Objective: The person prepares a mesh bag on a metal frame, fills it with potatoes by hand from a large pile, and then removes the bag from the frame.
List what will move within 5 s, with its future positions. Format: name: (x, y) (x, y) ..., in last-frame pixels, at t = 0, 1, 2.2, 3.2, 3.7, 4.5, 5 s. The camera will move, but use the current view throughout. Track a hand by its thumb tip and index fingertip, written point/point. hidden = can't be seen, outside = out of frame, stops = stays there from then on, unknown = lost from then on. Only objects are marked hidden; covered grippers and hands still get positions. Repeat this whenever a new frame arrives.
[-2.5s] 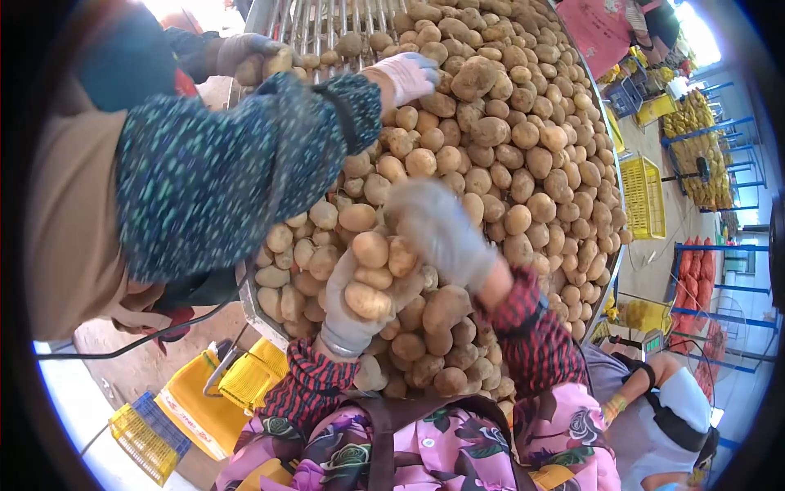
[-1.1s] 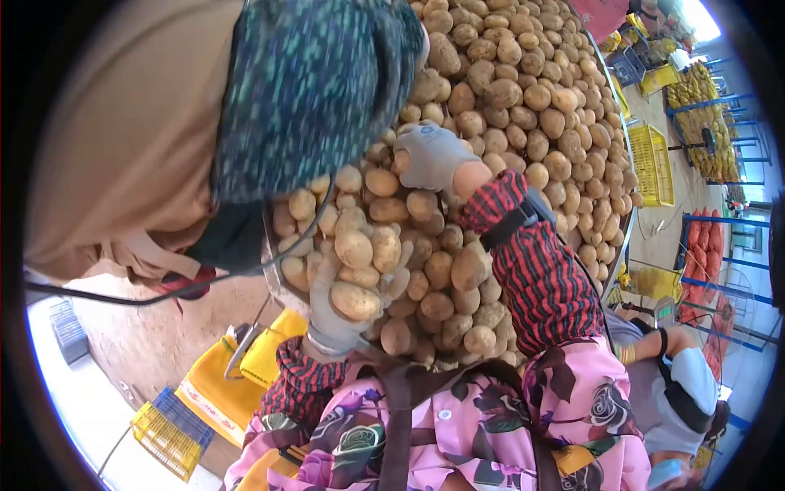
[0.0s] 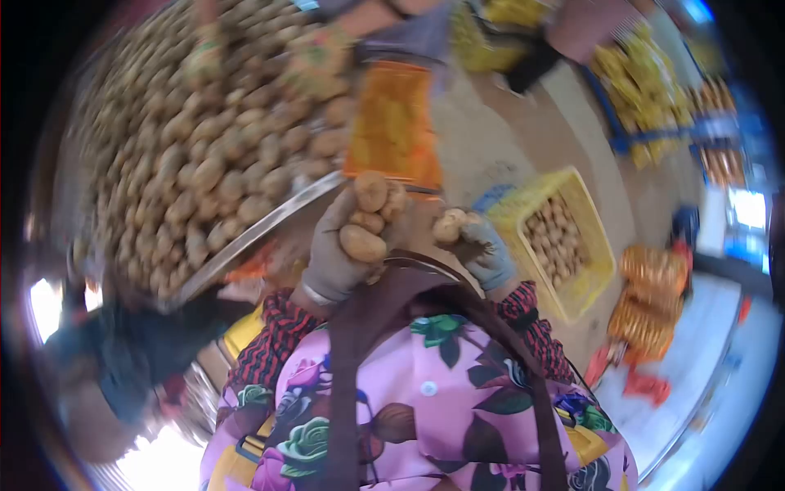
pair of large potatoes: hidden hidden (163, 183) (150, 201) (163, 240) (171, 260) (181, 269)
pair of medium potatoes: hidden hidden hidden hidden (140, 181) (163, 185) (194, 202)
left hand: (351, 192)/(384, 189) (304, 242)/(309, 220) (152, 191)/(161, 170) (136, 227)/(148, 191) (167, 229)/(161, 231) (187, 241)/(163, 244) (170, 286)/(171, 261)
right hand: (468, 232)/(450, 216) (385, 215)/(383, 214) (183, 146)/(177, 129) (147, 160)/(143, 150) (144, 183)/(136, 173) (160, 190)/(165, 167) (199, 216)/(194, 193)

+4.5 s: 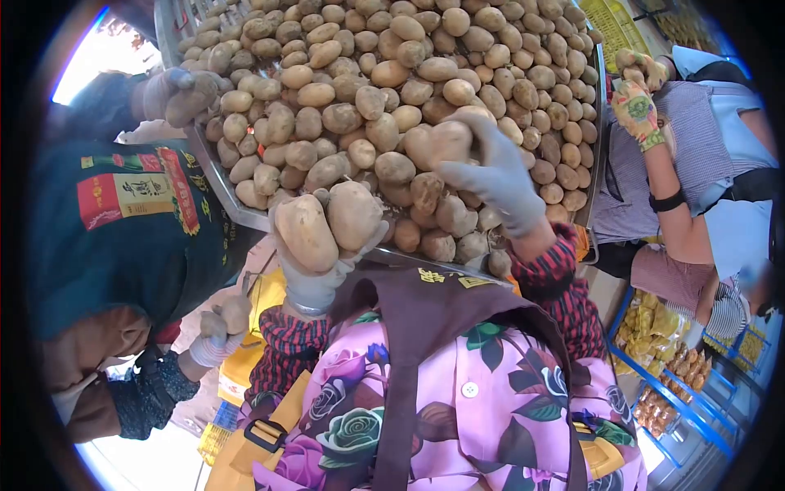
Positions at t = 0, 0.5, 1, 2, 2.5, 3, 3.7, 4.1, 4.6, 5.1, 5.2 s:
pair of large potatoes: (328, 226) (317, 234) (443, 258) (531, 280) (426, 328) (327, 345) hidden hidden hidden hidden hidden
pair of medium potatoes: (438, 145) (401, 169) (546, 268) (537, 307) (502, 265) (358, 315) hidden hidden hidden hidden hidden
yellow mesh bag of potatoes: (266, 297) (266, 297) (266, 297) (266, 297) (266, 297) (266, 297) (266, 297) (266, 297) (287, 288) stops
left hand: (374, 231)/(338, 193) (270, 228)/(306, 203) (390, 236)/(441, 225) (541, 262)/(538, 275) (393, 349)/(428, 341) (302, 362)/(310, 337) (304, 319)/(305, 316) (300, 334)/(300, 324) (289, 311)/(293, 308) stops
right hand: (443, 160)/(454, 119) (397, 199)/(402, 150) (577, 273)/(555, 257) (545, 311)/(540, 310) (526, 250)/(510, 267) (358, 309)/(365, 309) (333, 279)/(327, 270) (348, 289)/(344, 280) (326, 345)/(318, 337) (353, 349)/(360, 339) (280, 351)/(282, 344)

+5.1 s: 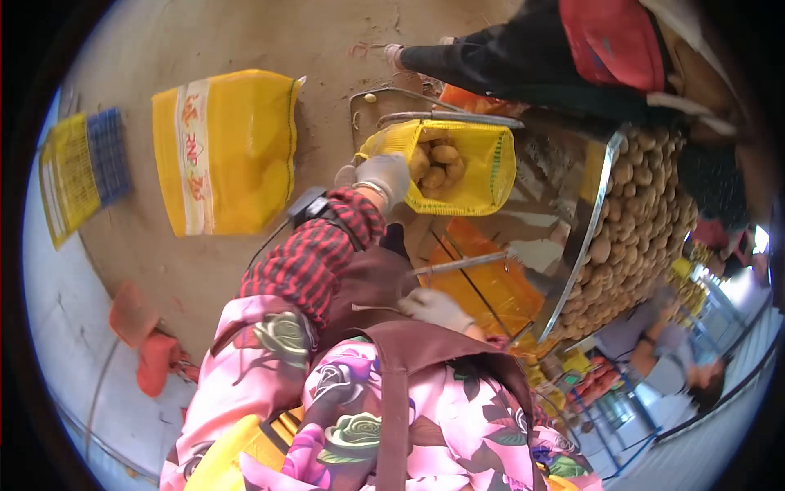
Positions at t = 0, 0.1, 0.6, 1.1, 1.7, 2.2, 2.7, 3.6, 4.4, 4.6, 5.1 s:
yellow mesh bag of potatoes: (444, 166) (442, 164) (410, 166) (464, 154) (434, 152) (363, 194) (410, 283) (534, 388) (568, 353) (565, 340) (569, 334)
left hand: (400, 172)/(395, 167) (400, 171)/(396, 167) (400, 171)/(395, 172) (391, 178)/(385, 174) (379, 198)/(379, 171) (300, 190)/(304, 197) (349, 240)/(350, 243) (531, 360)/(528, 359) (573, 335)/(572, 334) (573, 329)/(574, 331) (558, 331)/(554, 331)
right hand: (402, 305)/(407, 301) (421, 225)/(424, 219) (387, 139)/(390, 143) (399, 97)/(423, 62) (482, 121)/(475, 115) (367, 211)/(365, 211) (416, 271)/(412, 267) (513, 395)/(512, 393) (552, 358)/(553, 358) (551, 343)/(552, 342) (554, 338)/(554, 336)

